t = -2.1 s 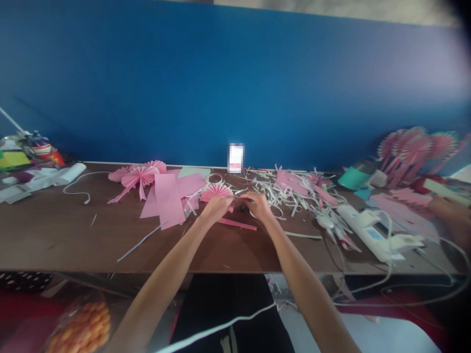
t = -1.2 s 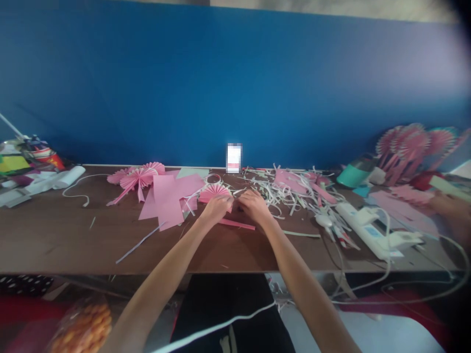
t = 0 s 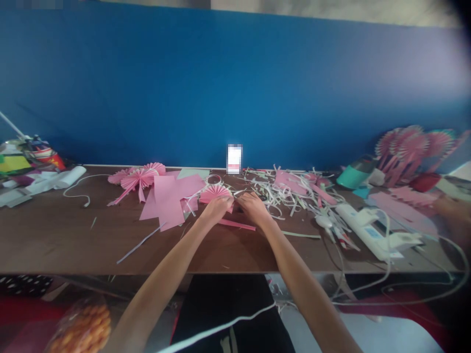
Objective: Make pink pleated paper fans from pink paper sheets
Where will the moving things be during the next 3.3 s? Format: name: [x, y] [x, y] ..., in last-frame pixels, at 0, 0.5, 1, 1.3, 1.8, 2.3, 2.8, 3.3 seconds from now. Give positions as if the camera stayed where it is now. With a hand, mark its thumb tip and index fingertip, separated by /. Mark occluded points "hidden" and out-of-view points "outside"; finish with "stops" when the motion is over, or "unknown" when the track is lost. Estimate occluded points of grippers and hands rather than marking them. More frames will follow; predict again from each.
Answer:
left hand: [228, 204]/[232, 207] [228, 204]/[232, 205] [229, 204]/[233, 206] [226, 203]/[234, 200] [225, 204]/[234, 202] [225, 199]/[228, 200] [210, 204]/[213, 198] [213, 203]/[214, 201]

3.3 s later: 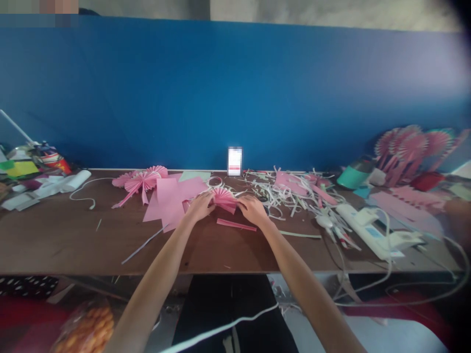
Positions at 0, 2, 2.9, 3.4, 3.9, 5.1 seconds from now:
pink pleated paper fan: [224, 199] [212, 186] [216, 197] [213, 198] [210, 202] [210, 202]
folded pink paper strip: [240, 194] [236, 208] [235, 206] [236, 205] [236, 193] [237, 193]
left hand: [214, 204]/[215, 202] [212, 189]/[212, 184] [213, 202]/[218, 196] [212, 205]/[220, 194] [235, 212]/[239, 206] [240, 198]/[243, 195]
right hand: [239, 203]/[235, 202] [257, 199]/[252, 196] [250, 204]/[242, 200] [254, 203]/[248, 202] [258, 196]/[251, 193] [251, 195]/[244, 190]

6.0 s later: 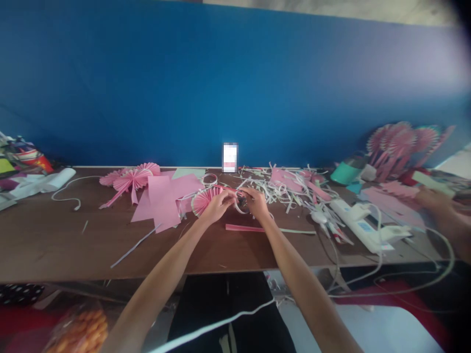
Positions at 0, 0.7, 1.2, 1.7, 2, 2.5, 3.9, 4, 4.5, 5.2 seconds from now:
pink pleated paper fan: [205, 200] [205, 200] [205, 200] [205, 200] [212, 200] [221, 195] stops
left hand: [236, 199]/[237, 199] [226, 191]/[224, 193] [226, 190]/[222, 190] [225, 192]/[224, 186] [223, 211]/[215, 192] [207, 200]/[211, 199] [213, 200]/[217, 200] [213, 200]/[217, 200] [215, 200]/[217, 196] [218, 200]/[219, 199]
right hand: [247, 193]/[239, 190] [242, 197]/[237, 190] [237, 196]/[233, 194] [235, 195]/[233, 196] [239, 194]/[236, 198] [233, 199]/[231, 200] [230, 200]/[229, 205] stops

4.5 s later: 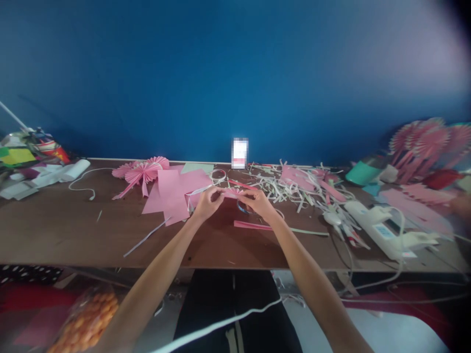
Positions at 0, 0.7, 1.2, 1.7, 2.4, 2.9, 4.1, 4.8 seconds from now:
left hand: [225, 195]/[227, 192] [228, 195]/[229, 195] [227, 194]/[227, 194] [224, 191]/[226, 190] [217, 188]/[219, 188] [215, 186]/[216, 187] [216, 188]/[218, 188] [227, 199]/[227, 189]
right hand: [239, 197]/[238, 201] [238, 198]/[239, 203] [239, 197]/[238, 201] [240, 196]/[239, 196] [246, 195]/[246, 184] [247, 193]/[249, 185] [250, 191]/[251, 190] [251, 191]/[252, 190]

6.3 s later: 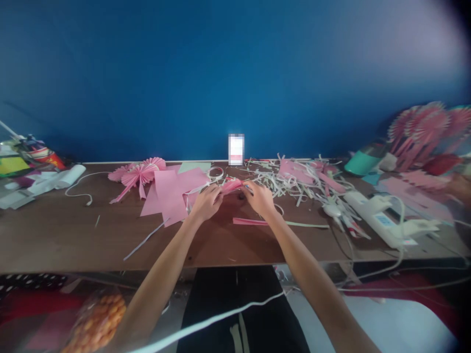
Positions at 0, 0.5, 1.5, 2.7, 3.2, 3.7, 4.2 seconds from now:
pink pleated paper fan: [230, 186] [230, 186] [227, 191] [197, 199] [212, 195] stops
right hand: [243, 188]/[243, 185] [242, 189]/[242, 183] [239, 192]/[235, 189] [240, 194]/[235, 189] [242, 195]/[236, 192] [244, 193]/[242, 187] [253, 191]/[252, 186]

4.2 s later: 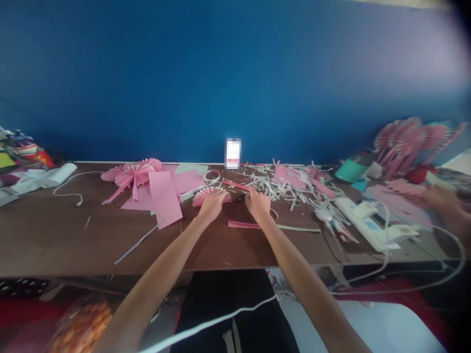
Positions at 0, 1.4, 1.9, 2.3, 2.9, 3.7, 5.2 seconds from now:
pink pleated paper fan: [210, 196] [228, 188] [224, 194] [224, 194] [227, 201] [226, 209] [217, 212]
left hand: [225, 197]/[230, 196] [213, 184]/[213, 189] [213, 184]/[215, 188] [214, 184]/[216, 188] [223, 186]/[224, 190] [228, 187]/[228, 193] [227, 192]/[228, 195]
right hand: [250, 195]/[249, 190] [244, 192]/[242, 188] [233, 203]/[234, 206] [235, 204]/[235, 207] [231, 190]/[230, 179] [233, 192]/[228, 186] [230, 196]/[221, 188]

